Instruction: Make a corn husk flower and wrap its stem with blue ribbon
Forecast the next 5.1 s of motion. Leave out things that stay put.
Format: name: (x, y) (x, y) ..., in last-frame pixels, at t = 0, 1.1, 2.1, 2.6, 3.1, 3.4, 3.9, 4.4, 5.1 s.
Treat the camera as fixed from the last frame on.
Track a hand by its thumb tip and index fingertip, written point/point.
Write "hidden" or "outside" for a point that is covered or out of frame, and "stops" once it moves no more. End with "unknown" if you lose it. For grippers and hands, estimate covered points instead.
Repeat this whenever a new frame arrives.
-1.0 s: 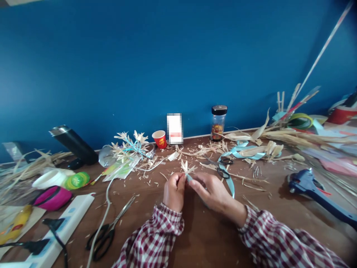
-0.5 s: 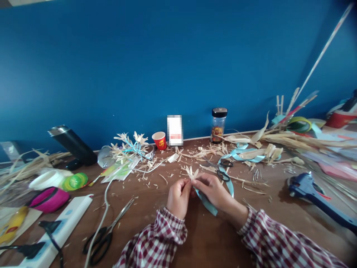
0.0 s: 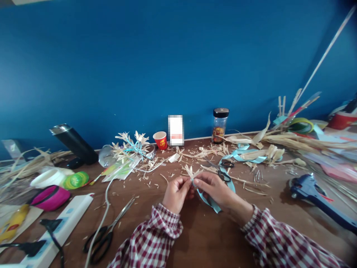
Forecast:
corn husk flower: (191, 173) (192, 176) (191, 176) (190, 176) (190, 176) (190, 178) (186, 175) (184, 174) (174, 171)
light blue ribbon: (212, 205) (204, 201) (201, 206) (199, 205) (202, 205) (204, 206) (207, 209) (206, 208) (223, 210)
left hand: (194, 179)/(194, 182) (191, 182)/(194, 182) (191, 185)/(197, 185) (194, 181)/(195, 181) (193, 181)/(194, 183) (193, 181)/(195, 187) (190, 179)/(190, 181) (188, 178)/(187, 179) (179, 174)/(179, 176)
right hand: (194, 180)/(193, 184) (192, 182)/(193, 185) (190, 181)/(192, 184) (191, 181)/(190, 186) (193, 182)/(192, 186) (196, 182)/(195, 187) (198, 180)/(200, 186) (200, 180)/(200, 184) (218, 163)/(215, 165)

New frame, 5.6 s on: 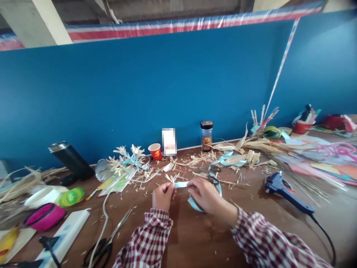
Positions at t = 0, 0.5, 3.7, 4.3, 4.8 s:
corn husk flower: (172, 179) (174, 183) (173, 185) (176, 188) (170, 193)
light blue ribbon: (196, 206) (192, 209) (211, 210) (197, 208) (195, 209)
blue hot glue gun: (283, 189) (283, 189) (277, 178) (197, 173) (184, 185)
left hand: (176, 183)/(176, 185) (177, 186)/(178, 188) (177, 188)/(177, 189) (178, 191)/(178, 192) (172, 197)/(172, 199)
right hand: (192, 188)/(188, 186) (181, 188)/(180, 191) (263, 191)/(270, 189) (190, 190)/(192, 186) (189, 194)/(189, 196)

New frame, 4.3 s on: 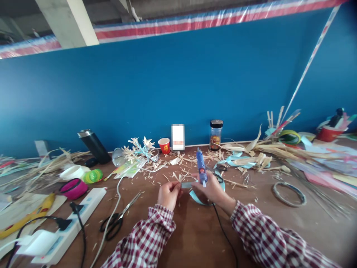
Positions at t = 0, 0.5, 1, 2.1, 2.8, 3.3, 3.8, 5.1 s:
corn husk flower: (180, 179) (175, 184) (176, 186) (178, 183) stops
light blue ribbon: (199, 200) (197, 202) (222, 192) (222, 191) (221, 192) (211, 197) (201, 203) (221, 187)
blue hot glue gun: (202, 169) (188, 178) (186, 182) (187, 182) (186, 182) (187, 182) (199, 180) (189, 187)
left hand: (183, 183)/(182, 184) (176, 188)/(176, 189) (175, 191)/(176, 193) stops
right hand: (193, 182)/(196, 180) (192, 187)/(192, 188) (190, 191)/(191, 190) (190, 191)/(191, 191) (190, 191)/(190, 190) (191, 190)/(191, 191) (207, 186)/(209, 180) (196, 191)/(194, 196)

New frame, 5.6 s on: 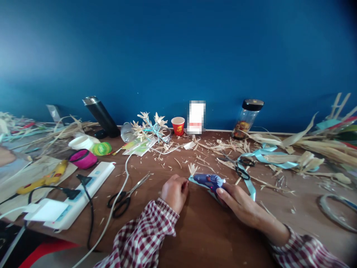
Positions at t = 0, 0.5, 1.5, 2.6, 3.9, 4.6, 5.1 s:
light blue ribbon: (251, 189) (250, 189) (252, 189) (252, 188) (225, 205) stops
right hand: (218, 188)/(213, 192) (218, 188)/(215, 192) (220, 188)/(218, 193) (221, 189)/(220, 194) (222, 185)/(226, 196) stops

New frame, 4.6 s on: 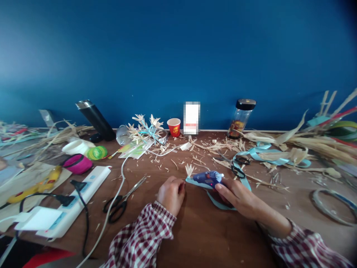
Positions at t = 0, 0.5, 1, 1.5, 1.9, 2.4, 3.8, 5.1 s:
light blue ribbon: (220, 205) (220, 207) (220, 209) (221, 208) (223, 209) (223, 213) (225, 218) (237, 217)
blue hot glue gun: (208, 179) (208, 179) (207, 180) (208, 180) (211, 179) (209, 181) (210, 177) (217, 175)
right hand: (216, 184)/(222, 196) (215, 185)/(221, 195) (216, 185)/(220, 197) (217, 184)/(219, 195) (221, 183)/(224, 197) (219, 185)/(223, 196) (217, 182)/(218, 195) (224, 178)/(225, 194)

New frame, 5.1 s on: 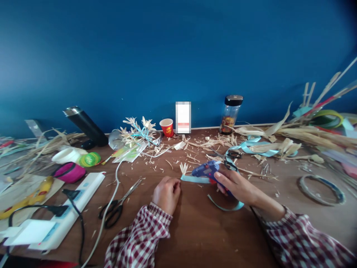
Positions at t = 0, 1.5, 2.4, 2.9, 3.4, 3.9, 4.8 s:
blue hot glue gun: (208, 171) (203, 171) (202, 174) stops

